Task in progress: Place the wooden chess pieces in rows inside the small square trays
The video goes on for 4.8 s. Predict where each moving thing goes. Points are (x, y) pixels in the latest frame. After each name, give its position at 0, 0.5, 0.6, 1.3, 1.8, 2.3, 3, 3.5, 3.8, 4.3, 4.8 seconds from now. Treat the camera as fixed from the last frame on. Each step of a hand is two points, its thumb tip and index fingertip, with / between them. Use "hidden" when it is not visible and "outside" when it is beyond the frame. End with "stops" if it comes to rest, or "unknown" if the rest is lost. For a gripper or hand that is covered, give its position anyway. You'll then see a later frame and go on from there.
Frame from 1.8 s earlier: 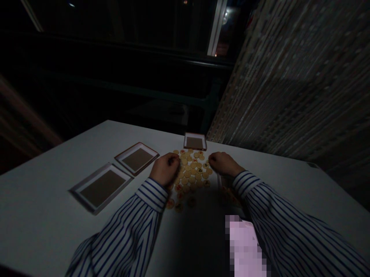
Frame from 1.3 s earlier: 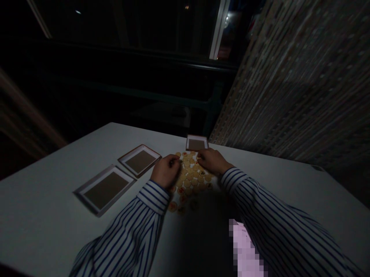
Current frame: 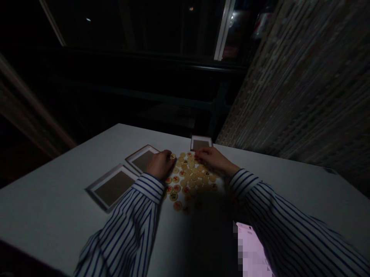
round wooden chess piece with dark character: hidden hidden hidden (193, 160) (199, 152) (200, 150) (210, 162) (209, 163) hidden hidden hidden
left hand: (173, 159)/(172, 154) (175, 158)/(172, 158) (175, 159)/(173, 157) (178, 154)/(178, 152) (199, 152)/(199, 149) (200, 150)/(199, 149) (194, 150)/(190, 147) (185, 147)/(181, 145) (182, 150)/(181, 148) (173, 162)/(175, 159) (172, 164)/(175, 160)
right hand: (196, 152)/(194, 155) (194, 164)/(192, 163) (193, 165)/(192, 164) (194, 161)/(194, 161) (202, 150)/(200, 152) (205, 152)/(201, 147) (211, 165)/(212, 164) (210, 166)/(209, 166) (207, 167)/(206, 168) (187, 182)/(182, 185) (186, 183)/(182, 184)

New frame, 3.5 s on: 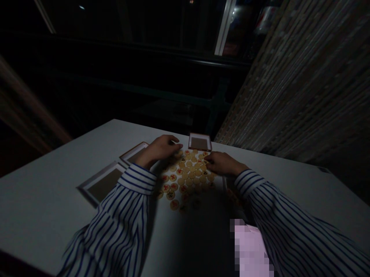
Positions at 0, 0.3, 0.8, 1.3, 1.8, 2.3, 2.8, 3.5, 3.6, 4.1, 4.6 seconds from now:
round wooden chess piece with red character: hidden hidden hidden hidden (179, 179) (178, 171) (180, 165) (178, 162) (178, 161) (183, 164) (211, 166)
left hand: (183, 145)/(179, 143) (180, 149)/(179, 146) (170, 161)/(173, 158) (169, 162)/(172, 158) (170, 163)/(173, 159) (172, 162)/(175, 158) (179, 165)/(180, 161) (177, 161)/(178, 157) (177, 161)/(178, 157) (183, 163)/(182, 159) (214, 167)/(209, 162)
right hand: (208, 165)/(207, 165) (205, 165)/(204, 167) (184, 181)/(180, 184) (183, 182)/(179, 183) (182, 183)/(179, 183) (180, 173)/(177, 172) (183, 163)/(180, 163) (193, 159)/(191, 162) (197, 160)/(195, 163) (231, 157)/(224, 158) (243, 168)/(235, 166)

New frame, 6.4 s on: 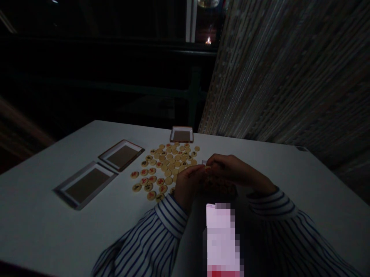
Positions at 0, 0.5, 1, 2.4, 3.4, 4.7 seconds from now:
left hand: (206, 169)/(207, 167) (205, 168)/(205, 165) (202, 171)/(204, 169) (206, 177)/(207, 173) stops
right hand: (209, 171)/(208, 169) (209, 171)/(204, 166) (214, 167)/(209, 163) (215, 171)/(213, 172) (217, 171)/(214, 172) (218, 172)/(214, 173)

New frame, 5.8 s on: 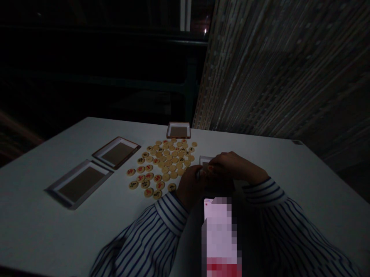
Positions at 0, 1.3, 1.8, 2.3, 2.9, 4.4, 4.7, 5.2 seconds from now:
round wooden chess piece with red character: hidden hidden hidden hidden (136, 169) (138, 163) (139, 156) (151, 158)
left hand: (205, 173)/(205, 169) (197, 167)/(198, 160) (175, 150)/(176, 148) (133, 154)/(136, 155) (139, 168)/(142, 164) (138, 164)/(140, 160) (140, 160)/(139, 152) (152, 162)/(149, 152)
right hand: (215, 167)/(211, 167) (222, 145)/(217, 141) (221, 146)/(215, 142) (208, 153)/(204, 150) (185, 160)/(182, 158) (176, 162)/(174, 161) (185, 158)/(181, 155) (196, 154)/(192, 150)

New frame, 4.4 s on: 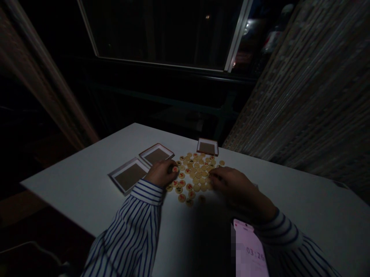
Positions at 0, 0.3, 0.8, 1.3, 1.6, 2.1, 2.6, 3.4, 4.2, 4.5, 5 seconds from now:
round wooden chess piece with red character: (175, 169) (179, 164) (190, 168) (207, 168) (227, 169) (247, 166) (251, 168) (249, 165) (248, 166) (247, 167) (245, 171)
left hand: (176, 171)/(177, 167) (180, 167)/(179, 161) (190, 171)/(188, 162) (207, 172)/(205, 163) (227, 172)/(227, 159) (247, 169)/(247, 157) (253, 172)/(248, 159) (247, 165)/(245, 163) (246, 164)/(244, 164) (245, 165)/(243, 164) (244, 168)/(241, 165)
right hand: (214, 177)/(209, 175) (221, 174)/(216, 171) (232, 173)/(226, 169) (244, 171)/(236, 166) (252, 169)/(244, 164) (255, 165)/(247, 164) (255, 165)/(249, 163) (253, 169)/(246, 164) (252, 170)/(245, 165) (250, 172)/(243, 164) (245, 175)/(241, 169)

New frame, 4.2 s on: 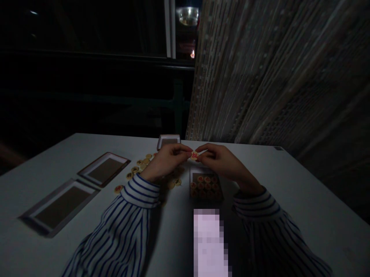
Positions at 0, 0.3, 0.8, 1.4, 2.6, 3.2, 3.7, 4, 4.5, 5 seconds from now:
round wooden chess piece with red character: (194, 155) (194, 157) (195, 161) (195, 171) (194, 177) stops
left hand: (192, 154)/(193, 153) (193, 154)/(193, 154) (194, 158)/(194, 155) (184, 169)/(188, 166) (182, 170)/(187, 168) (183, 171)/(187, 168) (182, 171)/(186, 169) (182, 171)/(186, 169) (181, 167)/(183, 163) (147, 141)/(148, 136)
right hand: (198, 158)/(194, 154) (197, 161)/(193, 154) (196, 165)/(194, 159) (197, 174)/(196, 171) (196, 176)/(197, 178) (197, 176)/(196, 179) (198, 176)/(195, 178) (198, 177)/(195, 178) (199, 167)/(197, 167) (195, 161)/(191, 157)

